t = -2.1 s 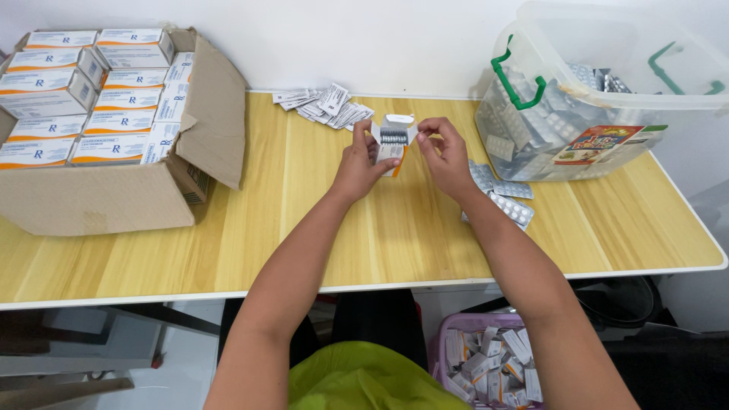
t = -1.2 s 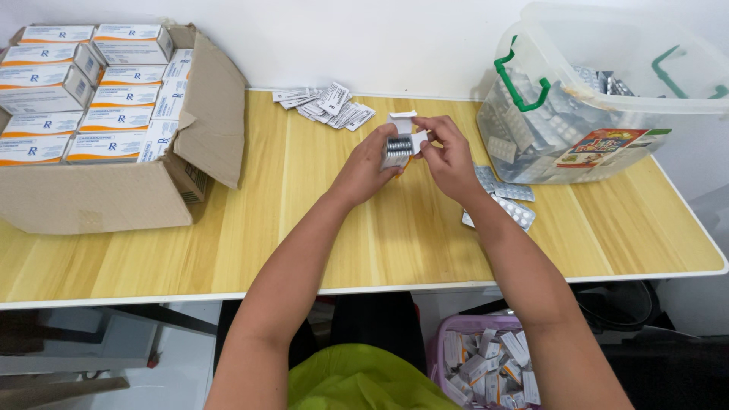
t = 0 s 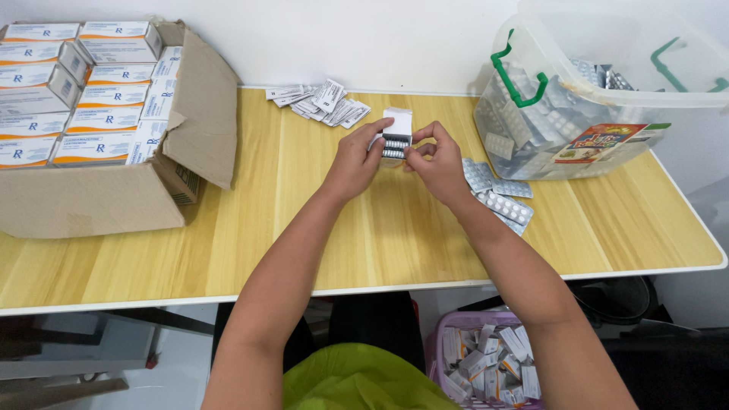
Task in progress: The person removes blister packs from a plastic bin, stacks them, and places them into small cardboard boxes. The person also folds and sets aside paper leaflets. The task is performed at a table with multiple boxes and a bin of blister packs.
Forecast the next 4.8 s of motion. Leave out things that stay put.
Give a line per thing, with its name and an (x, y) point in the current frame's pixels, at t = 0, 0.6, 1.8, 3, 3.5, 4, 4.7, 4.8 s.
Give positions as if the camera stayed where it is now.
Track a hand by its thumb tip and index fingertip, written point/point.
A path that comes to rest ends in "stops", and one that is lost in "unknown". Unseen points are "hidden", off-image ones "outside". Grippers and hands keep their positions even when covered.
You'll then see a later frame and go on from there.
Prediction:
left hand: (381, 139)/(389, 120) (384, 149)/(395, 125) (385, 150)/(394, 126) (387, 151)/(393, 126) (387, 151)/(394, 127) (392, 154)/(395, 129) (394, 156)/(388, 135) (396, 156)/(393, 137)
right hand: (406, 148)/(414, 141) (412, 152)/(419, 142) (407, 154)/(417, 145) (403, 150)/(416, 144) (404, 152)/(416, 144) (403, 152)/(416, 145) (430, 126)/(428, 121) (416, 137)/(420, 128)

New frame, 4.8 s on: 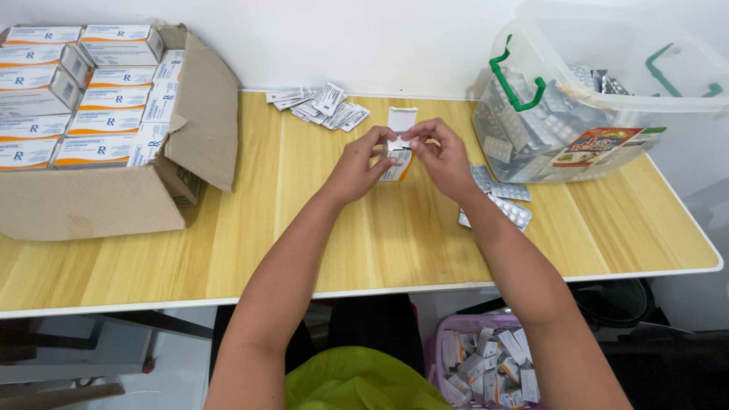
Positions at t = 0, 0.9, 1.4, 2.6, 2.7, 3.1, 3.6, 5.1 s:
white and orange medicine box: (398, 157) (396, 156) (393, 155) (115, 48) (131, 45) hidden hidden (161, 62)
left hand: (396, 159)/(392, 139) (394, 158)/(386, 136) (395, 166)/(385, 130) (98, 55)/(113, 45) (111, 52)/(123, 41) (476, 219)/(506, 192) (564, 379)/(576, 361) (439, 208)/(425, 169)
right hand: (415, 140)/(419, 131) (406, 150)/(406, 146) (403, 158)/(405, 146) (381, 164)/(379, 146) (382, 168)/(382, 149) (522, 186)/(533, 175) (582, 391)/(586, 390) (432, 235)/(452, 215)

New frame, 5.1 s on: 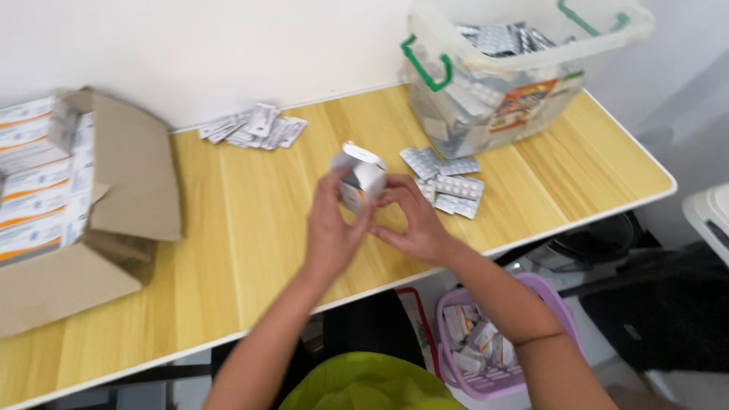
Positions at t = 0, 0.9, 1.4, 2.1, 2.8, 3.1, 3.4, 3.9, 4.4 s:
white and orange medicine box: (360, 182) (260, 160) stops
clear plastic bin with green handles: (513, 71) (513, 71) (552, 41) (550, 56) (554, 57) (553, 51) (554, 50) (539, 48) (534, 49)
left hand: (372, 201)/(345, 169) (411, 110)/(390, 69) (525, 81)/(507, 98) (519, 95)/(499, 114) (524, 100)/(504, 117) (522, 91)/(501, 110) (521, 87)/(501, 105) (512, 66)/(493, 91) (512, 65)/(498, 82)
right hand: (375, 227)/(387, 203) (502, 43)/(511, 30) (516, 104)/(517, 91) (516, 63)/(514, 32) (504, 110)/(498, 40) (518, 121)/(496, 66) (520, 117)/(495, 66) (520, 125)/(493, 75) (484, 117)/(484, 115)

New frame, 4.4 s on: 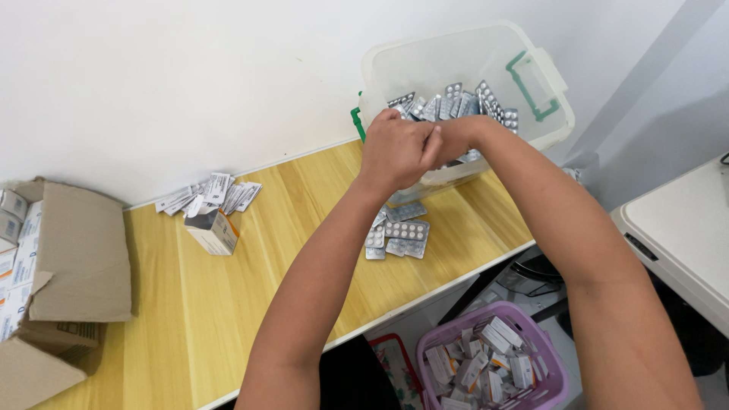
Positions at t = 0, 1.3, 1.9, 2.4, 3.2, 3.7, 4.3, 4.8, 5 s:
clear plastic bin with green handles: (461, 108) (444, 112) stops
handful of silver blister packs: hidden (407, 67) (342, 232) (315, 234) stops
folded paper leaflet: hidden hidden hidden hidden hidden hidden (251, 184) (258, 183) (268, 184)
left hand: (437, 129)/(429, 143) (347, 129)/(351, 117) (288, 211)/(285, 203) (225, 196)/(220, 193) (246, 190)/(236, 174) (244, 201)/(239, 196) (236, 200)/(238, 196) (237, 208)/(236, 193) (238, 200)/(241, 183)
right hand: (430, 167)/(430, 164) (429, 30)/(438, 3) (344, 211)/(341, 194) (323, 201)/(324, 172) (265, 211)/(262, 195) (267, 215)/(258, 199) (269, 220)/(261, 202) (276, 180)/(275, 177) (288, 165)/(285, 174)

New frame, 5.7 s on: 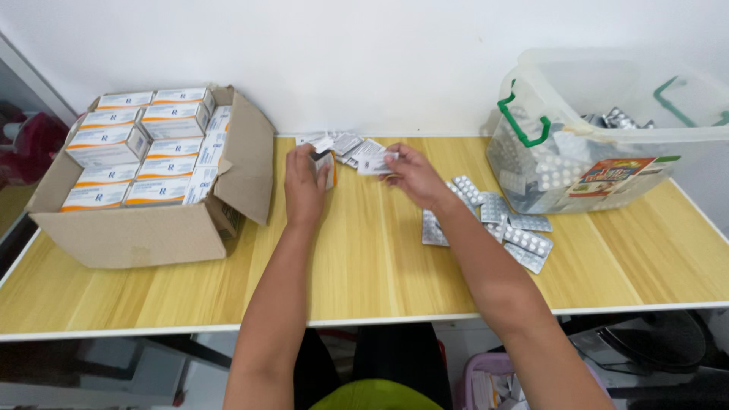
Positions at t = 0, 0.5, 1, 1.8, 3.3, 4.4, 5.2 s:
white and orange medicine box: (322, 169) (349, 167) (353, 163) (372, 170) (305, 153) (290, 160) (290, 160)
handful of silver blister packs: (451, 210) (451, 210) (451, 210) (451, 210) (436, 214) (380, 200) (373, 209)
small pile of silver blister packs: (517, 231) (517, 231) (517, 231) (517, 231) (506, 235) (434, 206) (434, 206)
left hand: (327, 164)/(313, 146) (357, 177)/(348, 152) (359, 178)/(349, 145) (363, 180)/(369, 156) (324, 165)/(289, 138) (383, 203)/(379, 195) (352, 153)/(358, 160)
right hand: (387, 156)/(385, 156) (382, 150)/(380, 151) (380, 153)/(382, 151) (377, 164)/(393, 160) (446, 246)/(446, 208) (409, 191)/(414, 175) (386, 177)/(384, 176)

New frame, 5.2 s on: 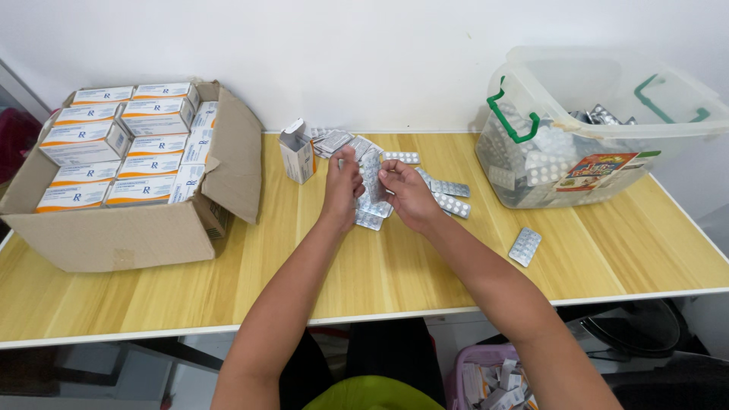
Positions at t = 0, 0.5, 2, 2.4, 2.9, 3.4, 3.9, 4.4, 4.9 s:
handful of silver blister packs: (371, 205) (362, 203) (384, 201) (341, 203) (319, 204) (321, 209) (305, 220) stops
small pile of silver blister packs: (444, 198) (444, 198) (422, 202) (370, 216) (345, 223) (346, 237) stops
left hand: (348, 149)/(354, 156) (323, 154)/(325, 143) (380, 202)/(385, 181) (332, 209)/(334, 189) (311, 207)/(311, 186) (308, 201)/(305, 185) (292, 211)/(292, 194) (286, 221)/(281, 213) (305, 214)/(275, 199)
right hand: (382, 173)/(380, 172) (364, 210)/(366, 195) (398, 195)/(399, 159) (343, 196)/(340, 176) (327, 204)/(323, 179) (323, 207)/(319, 184) (306, 215)/(297, 193) (294, 220)/(294, 209) (296, 207)/(298, 205)

